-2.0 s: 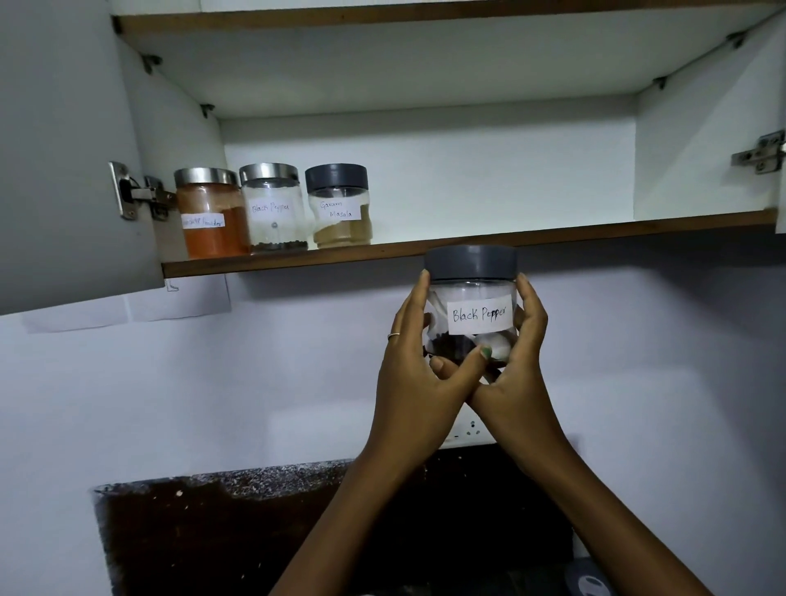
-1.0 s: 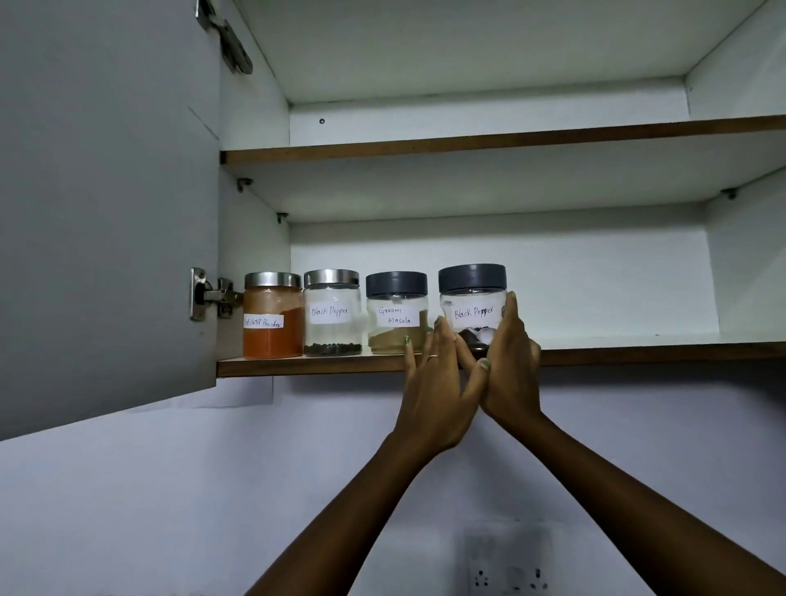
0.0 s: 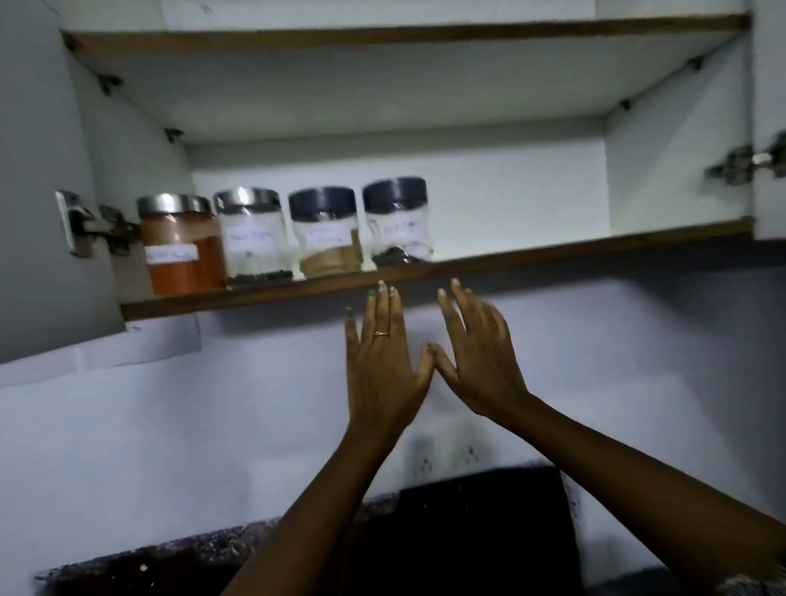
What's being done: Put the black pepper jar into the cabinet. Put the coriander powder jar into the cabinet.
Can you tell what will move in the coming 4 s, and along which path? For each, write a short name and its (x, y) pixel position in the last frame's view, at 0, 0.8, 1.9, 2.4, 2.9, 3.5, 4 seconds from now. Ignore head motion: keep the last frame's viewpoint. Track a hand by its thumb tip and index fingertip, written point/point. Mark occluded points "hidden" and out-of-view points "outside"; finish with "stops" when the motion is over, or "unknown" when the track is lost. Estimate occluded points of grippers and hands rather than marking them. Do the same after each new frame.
coriander powder jar with dark lid: outside outside (622, 552) (547, 397) (522, 319) (517, 224) (493, 211)
left hand: (426, 336)/(394, 283) outside/(576, 591) (611, 595)/(572, 549) (524, 395)/(492, 378) (459, 323)/(482, 315) (491, 258)/(457, 229) (500, 262)/(457, 223)
right hand: (431, 341)/(440, 293) outside (608, 593)/(613, 537) (531, 419)/(532, 384) (474, 375)/(521, 310) (474, 269)/(537, 215) (461, 243)/(514, 202)

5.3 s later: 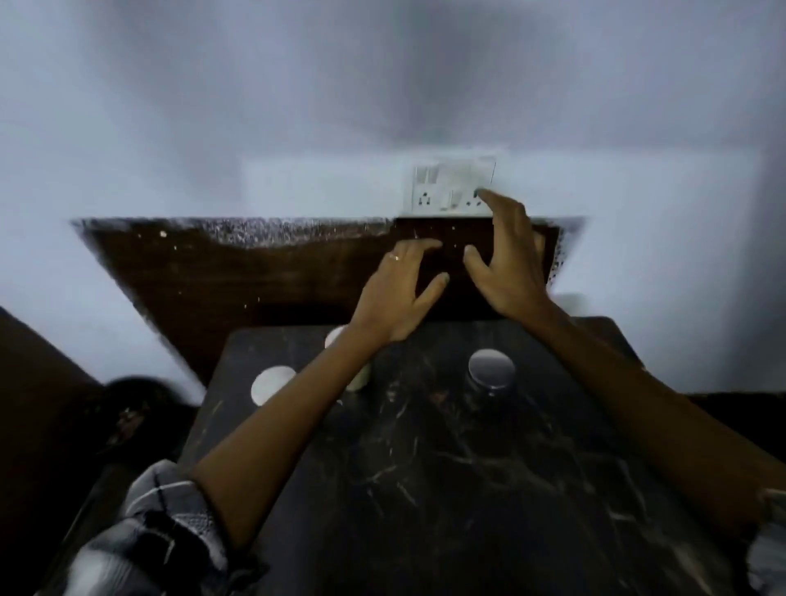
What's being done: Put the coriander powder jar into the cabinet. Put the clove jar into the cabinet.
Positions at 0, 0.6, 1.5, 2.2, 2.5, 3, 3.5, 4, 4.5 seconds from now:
clove jar with steel lid: (490, 380) (487, 383) (483, 215) outside outside outside outside outside outside
left hand: (444, 275)/(435, 243) (484, 412)/(456, 360) (511, 188)/(461, 168) outside outside outside outside outside outside
right hand: (469, 249)/(479, 193) (500, 370)/(500, 371) (537, 190)/(514, 182) (506, 35)/outside (558, 12)/outside outside outside outside outside

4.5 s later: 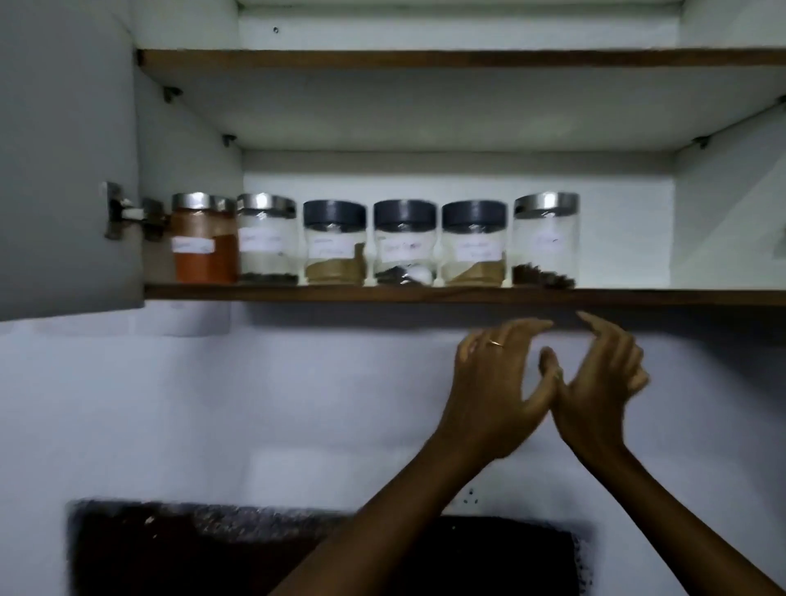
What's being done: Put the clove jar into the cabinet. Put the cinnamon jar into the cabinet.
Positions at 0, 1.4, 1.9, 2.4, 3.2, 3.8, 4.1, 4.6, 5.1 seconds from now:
cinnamon jar with steel lid: hidden outside outside (351, 498) (418, 425) (431, 400) (445, 394) (449, 404) (547, 417)

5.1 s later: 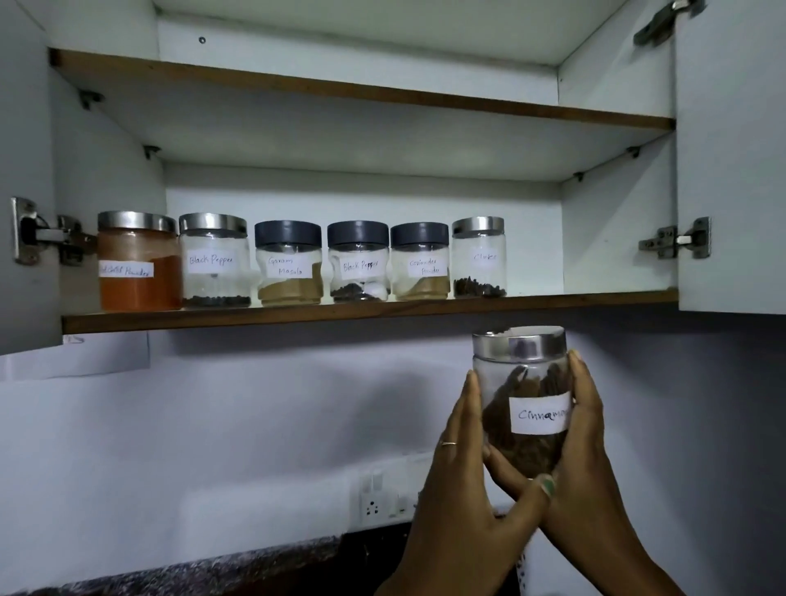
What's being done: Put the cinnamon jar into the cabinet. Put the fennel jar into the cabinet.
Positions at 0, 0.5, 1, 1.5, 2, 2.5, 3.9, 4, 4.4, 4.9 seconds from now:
cinnamon jar with steel lid: (523, 401) (578, 254) (542, 255) (533, 257) (538, 256) hidden hidden hidden hidden (531, 255)
fennel jar with steel lid: outside outside outside outside outside outside outside outside outside (379, 478)
left hand: (555, 485)/(477, 365) (605, 343)/(560, 262) (568, 318)/(527, 267) (573, 326)/(529, 275) (585, 314)/(530, 274) (514, 471)/(507, 436) outside outside outside (383, 435)/(355, 433)
right hand: (477, 462)/(572, 353) (536, 289)/(617, 222) (512, 281)/(569, 226) (513, 282)/(564, 243) (519, 292)/(571, 251) (515, 464)/(509, 434) outside outside outside (407, 496)/(409, 462)

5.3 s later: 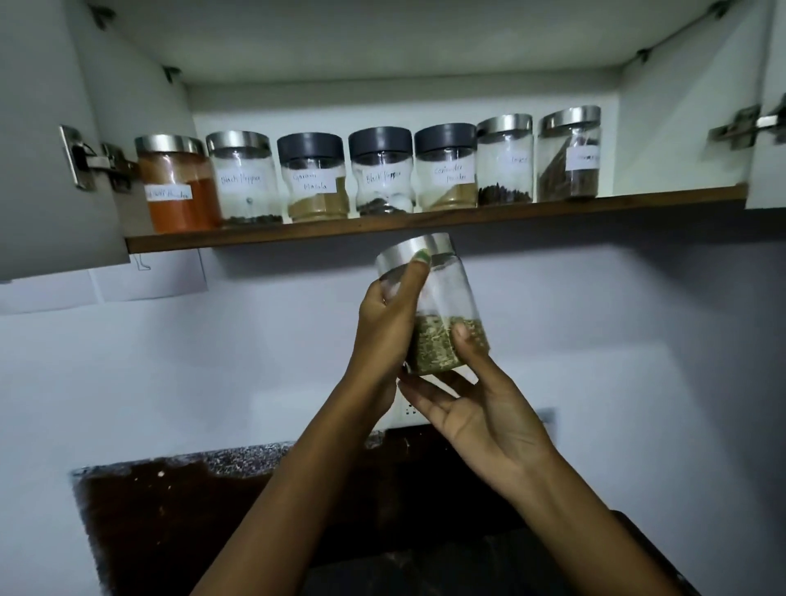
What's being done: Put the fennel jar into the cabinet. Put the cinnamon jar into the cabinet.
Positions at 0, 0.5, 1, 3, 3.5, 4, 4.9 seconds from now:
fennel jar with steel lid: (432, 304) (429, 286) (437, 286) hidden hidden (609, 155) (609, 155)
left hand: (427, 259)/(430, 271) (422, 246)/(439, 258) (424, 247)/(448, 261) unknown
right hand: (453, 336)/(428, 331) (485, 313)/(442, 310) (433, 346)/(478, 279) unknown

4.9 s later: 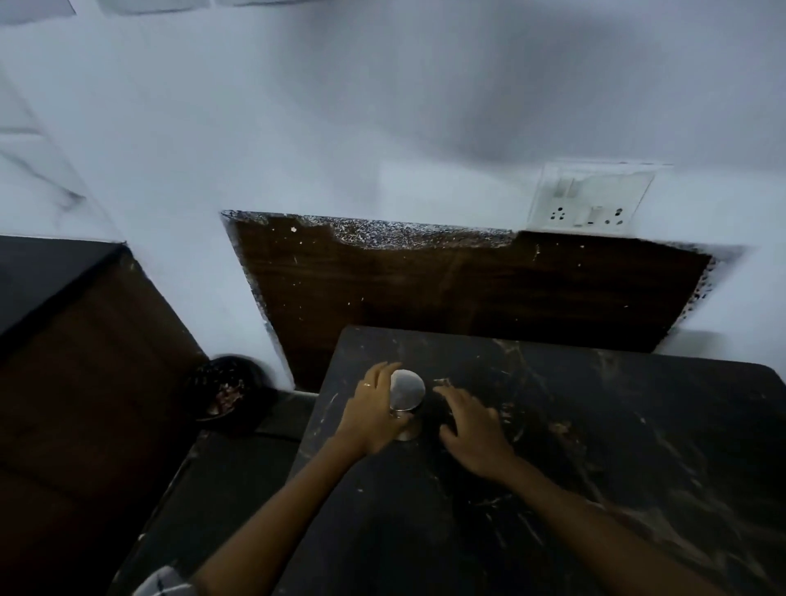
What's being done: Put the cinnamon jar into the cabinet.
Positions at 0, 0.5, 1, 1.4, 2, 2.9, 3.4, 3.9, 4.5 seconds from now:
fuller cinnamon jar with steel lid: (404, 403) (401, 406) (435, 368) (544, 210) outside outside outside hidden hidden
left hand: (417, 412)/(397, 360) (414, 415)/(395, 372) (459, 378)/(431, 335) (596, 164)/(545, 145) outside outside unknown
right hand: (439, 424)/(436, 381) (404, 445)/(419, 385) (454, 367)/(461, 350) (587, 219)/(596, 177) outside outside unknown

